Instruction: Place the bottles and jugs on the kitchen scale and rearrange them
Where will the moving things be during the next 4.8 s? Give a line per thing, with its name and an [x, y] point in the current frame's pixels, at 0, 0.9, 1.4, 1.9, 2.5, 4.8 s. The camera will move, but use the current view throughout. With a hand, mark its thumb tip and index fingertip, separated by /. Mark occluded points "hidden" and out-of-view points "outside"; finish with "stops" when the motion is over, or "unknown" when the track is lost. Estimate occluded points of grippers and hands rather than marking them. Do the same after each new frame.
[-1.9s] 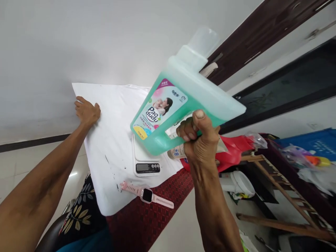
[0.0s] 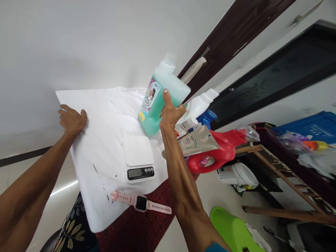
beige squeeze tube: [193, 143] [193, 143] [193, 143] [192, 144] [184, 135] [212, 100]
left hand: [84, 113]/[60, 106] [85, 112]/[60, 105] [131, 114]/[114, 91] [200, 156]/[193, 133] [190, 154]/[179, 125] unknown

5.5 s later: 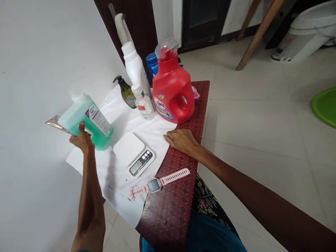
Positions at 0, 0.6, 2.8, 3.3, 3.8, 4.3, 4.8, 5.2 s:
green detergent jug: [88, 122] [90, 136] [77, 124] [81, 109] stops
dark green pump bottle: [127, 94] [127, 94] [127, 94] [127, 94] [128, 95] [113, 107] [121, 141] [122, 141]
left hand: [81, 120]/[82, 132] [83, 142]/[82, 158] [69, 119]/[75, 129] [85, 109]/[74, 116] [129, 82]/[124, 83] [107, 96]/[104, 102] [118, 132]/[116, 130] [120, 135]/[111, 124]

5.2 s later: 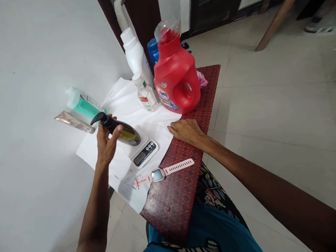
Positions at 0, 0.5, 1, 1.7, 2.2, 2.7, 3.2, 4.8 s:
dark green pump bottle: [122, 131] [111, 134] [86, 129] [86, 123] stops
small clear bottle with white cap: [145, 93] [145, 93] [145, 93] [145, 93] [133, 96] [111, 130] [118, 133] [74, 130]
left hand: [121, 126]/[113, 117] [123, 132]/[111, 133] [95, 126]/[84, 131] [130, 99]/[115, 95] [142, 94]/[134, 94] [124, 131]/[118, 128] [124, 137]/[106, 126] [87, 132]/[74, 138]

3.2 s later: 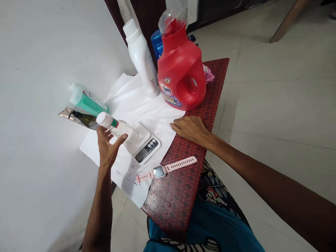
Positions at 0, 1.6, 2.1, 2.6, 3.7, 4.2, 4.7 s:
small clear bottle with white cap: [121, 130] [78, 126] stops
red detergent jug: [181, 69] [181, 69] [181, 69] [171, 68] [111, 123] [112, 126] [112, 127]
left hand: [126, 134]/[109, 123] [91, 128]/[78, 134] [205, 85]/[195, 84] [180, 61]/[181, 86] [92, 130]/[103, 143] [94, 136]/[110, 144] [103, 135]/[108, 145]

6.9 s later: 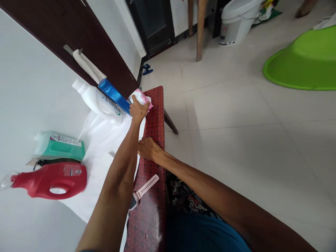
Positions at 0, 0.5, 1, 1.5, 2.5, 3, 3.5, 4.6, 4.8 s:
pink and white wipes pack: [141, 99] [143, 111] [102, 151] [94, 177] [83, 154] [80, 153] stops
white detergent bottle: [99, 102] [99, 102] [99, 102] [99, 102] [99, 102] [99, 102] [97, 99] [65, 159] [69, 169]
left hand: [148, 105]/[133, 97] [151, 120]/[134, 106] [108, 154]/[94, 140] [102, 182]/[83, 167] [89, 150]/[79, 150] [107, 122]/[93, 120] [109, 100]/[105, 106] [48, 170]/[49, 186] [49, 183]/[52, 200]

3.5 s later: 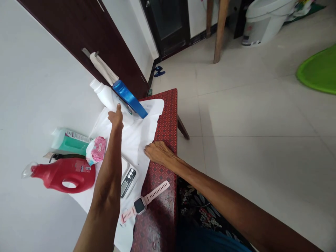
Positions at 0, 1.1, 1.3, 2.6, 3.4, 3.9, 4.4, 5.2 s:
white detergent bottle: [110, 99] [79, 156] [81, 165] [84, 135] [91, 133] stops
blue shampoo bottle: [130, 99] [130, 99] [130, 99] [130, 99] [130, 99] [129, 97] [118, 119] [94, 163]
left hand: [122, 100]/[118, 106] [64, 164]/[63, 179] [64, 177]/[64, 193] [70, 138]/[74, 148] [83, 134]/[79, 144] [138, 93]/[116, 94] unknown

